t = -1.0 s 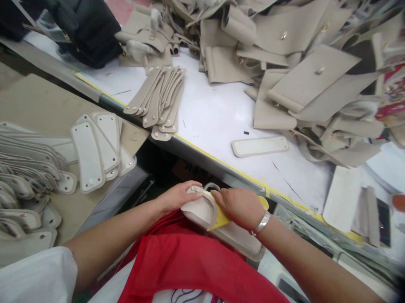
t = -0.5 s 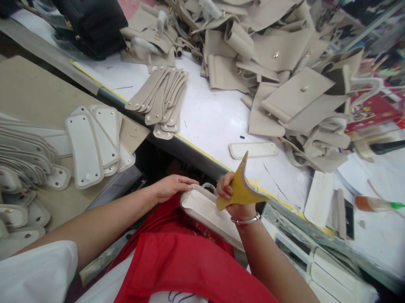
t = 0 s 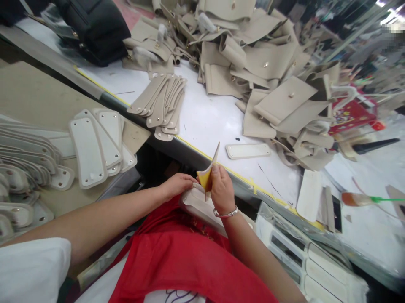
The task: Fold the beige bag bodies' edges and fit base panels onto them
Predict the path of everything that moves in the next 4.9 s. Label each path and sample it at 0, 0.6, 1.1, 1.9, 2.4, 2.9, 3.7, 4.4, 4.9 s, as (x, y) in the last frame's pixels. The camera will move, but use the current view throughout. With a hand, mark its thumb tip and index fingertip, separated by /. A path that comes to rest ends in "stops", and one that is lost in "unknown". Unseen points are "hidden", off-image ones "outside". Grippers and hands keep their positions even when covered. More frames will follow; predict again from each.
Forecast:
yellow forked plastic tool: (226, 178) (213, 172) (211, 183) (197, 180) (208, 172) (214, 157) (184, 162) (204, 159) (185, 166)
left hand: (194, 188)/(200, 186) (192, 191)/(194, 189) (192, 190)/(197, 182) (193, 185)/(197, 182) (191, 185)/(196, 184) (192, 185)/(197, 185) (176, 171)/(183, 149) (202, 156)/(205, 157) (178, 168)/(186, 164)

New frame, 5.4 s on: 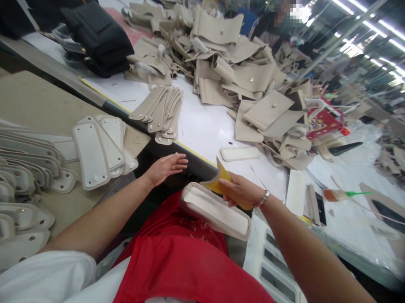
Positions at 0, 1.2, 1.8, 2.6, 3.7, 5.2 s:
beige bag body with white base: (215, 210) (223, 209) (222, 205) (226, 209) (219, 209) (221, 210)
yellow forked plastic tool: (223, 183) (217, 186) (214, 180) (234, 204) (233, 233) (185, 213)
left hand: (178, 155)/(186, 157) (191, 190)/(195, 189) (193, 176)/(198, 180) (199, 192)/(202, 184) (193, 212)/(203, 182) (199, 198)/(200, 184)
right hand: (219, 180)/(218, 185) (206, 176)/(212, 178) (201, 175)/(206, 175) (226, 190)/(223, 198) (231, 232)/(224, 226) (186, 213)/(179, 216)

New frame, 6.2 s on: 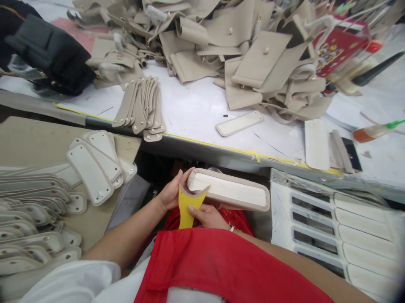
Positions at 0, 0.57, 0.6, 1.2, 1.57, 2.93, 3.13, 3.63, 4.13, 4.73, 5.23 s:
beige bag body with white base: (228, 190) (232, 186) (233, 187) (235, 186) (236, 185) (241, 195) (231, 191) (231, 196) (226, 185) (229, 183) (231, 182)
yellow forked plastic tool: (188, 205) (195, 201) (194, 200) (197, 198) (198, 197) (207, 214) (227, 216) (233, 181) (204, 145) (200, 151) (204, 152)
left hand: (182, 169)/(196, 168) (181, 169)/(198, 165) (181, 169)/(198, 165) (187, 168)/(200, 165) (191, 168)/(201, 166) (223, 168)/(214, 160) (180, 160)/(192, 161) (190, 173)/(197, 170) (169, 159)/(192, 159) (184, 159)/(194, 169) (189, 160)/(195, 167)
right hand: (188, 208)/(183, 209) (196, 202)/(189, 204) (196, 202)/(189, 204) (198, 200)/(192, 201) (200, 197)/(193, 201) (206, 206)/(200, 210) (230, 213)/(219, 214) (235, 179)/(228, 173) (187, 157)/(196, 156) (186, 164)/(192, 163) (188, 164)/(195, 165)

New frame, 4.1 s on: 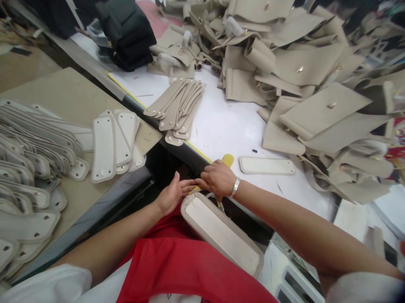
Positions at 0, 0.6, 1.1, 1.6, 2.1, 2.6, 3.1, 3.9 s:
beige bag body with white base: (221, 235) (226, 231) (228, 232) (230, 232) (227, 240) (227, 235) (227, 235) (227, 229)
yellow forked plastic tool: (218, 177) (212, 179) (215, 182) (221, 191) (222, 207) (220, 212) (224, 215) (224, 212)
left hand: (178, 173)/(200, 184) (192, 181)/(196, 192) (197, 184)/(199, 192) (205, 189)/(206, 200) (201, 193)/(205, 195) (202, 198)/(205, 193) (207, 201)/(208, 195) (210, 196)/(208, 194)
right hand: (195, 182)/(206, 181) (191, 187)/(198, 186) (193, 189)/(200, 190) (198, 190)/(204, 194) (200, 190)/(207, 199) (203, 191)/(209, 202) (208, 195)/(210, 202) (211, 194)/(213, 199)

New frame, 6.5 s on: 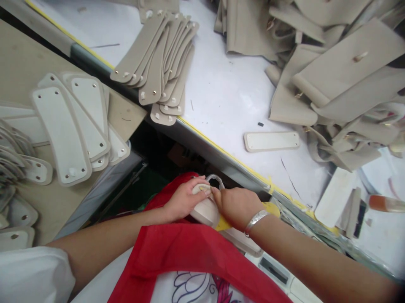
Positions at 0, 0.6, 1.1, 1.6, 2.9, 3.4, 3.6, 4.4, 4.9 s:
beige bag body with white base: (225, 226) (224, 224) (220, 227) (221, 229) (219, 230) (219, 229) (220, 229) (226, 219) (227, 217)
yellow forked plastic tool: (226, 219) (225, 216) (222, 217) (224, 218) (220, 221) (220, 221) (220, 221) (200, 228) (202, 231)
left hand: (210, 191)/(211, 186) (209, 190)/(210, 185) (200, 186)/(206, 179) (196, 188)/(205, 187) (197, 188)/(205, 187) (195, 191)/(205, 191) (195, 192)/(205, 191) (198, 192)/(206, 189) (199, 193)/(206, 189)
right hand: (213, 194)/(220, 197) (212, 200)/(221, 196) (212, 200)/(216, 192) (212, 203)/(217, 190) (209, 205)/(216, 194) (208, 205)/(217, 201) (209, 205)/(216, 199) (201, 210)/(209, 211) (204, 212)/(212, 214)

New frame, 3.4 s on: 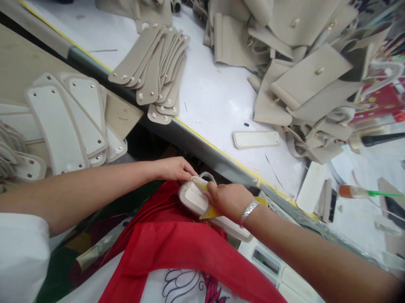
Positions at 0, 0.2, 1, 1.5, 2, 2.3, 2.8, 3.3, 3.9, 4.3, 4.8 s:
beige bag body with white base: (215, 214) (216, 213) (220, 205) (222, 204) (222, 207) (225, 208) (228, 210) (231, 209) (213, 202) (224, 214) (220, 214)
yellow forked plastic tool: (216, 207) (215, 207) (198, 215) (200, 217) (204, 216) (203, 215) (204, 215) (216, 227) (233, 221) (254, 176) (221, 162)
left hand: (192, 181)/(201, 181) (193, 182)/(201, 182) (195, 182)/(202, 180) (196, 183)/(202, 180) (196, 184)/(202, 181) (199, 186)/(203, 181) (200, 188)/(204, 182) (202, 187)/(208, 182) (206, 191)/(206, 176) (204, 183)/(205, 177) (198, 183)/(204, 180)
right hand: (205, 193)/(212, 190) (206, 194)/(211, 189) (198, 198)/(205, 200) (201, 200)/(208, 202) (202, 196)/(207, 196) (202, 198)/(206, 196) (203, 198)/(207, 197) (215, 210)/(218, 211) (237, 202)/(235, 203) (261, 172)/(250, 162) (205, 165)/(201, 161)

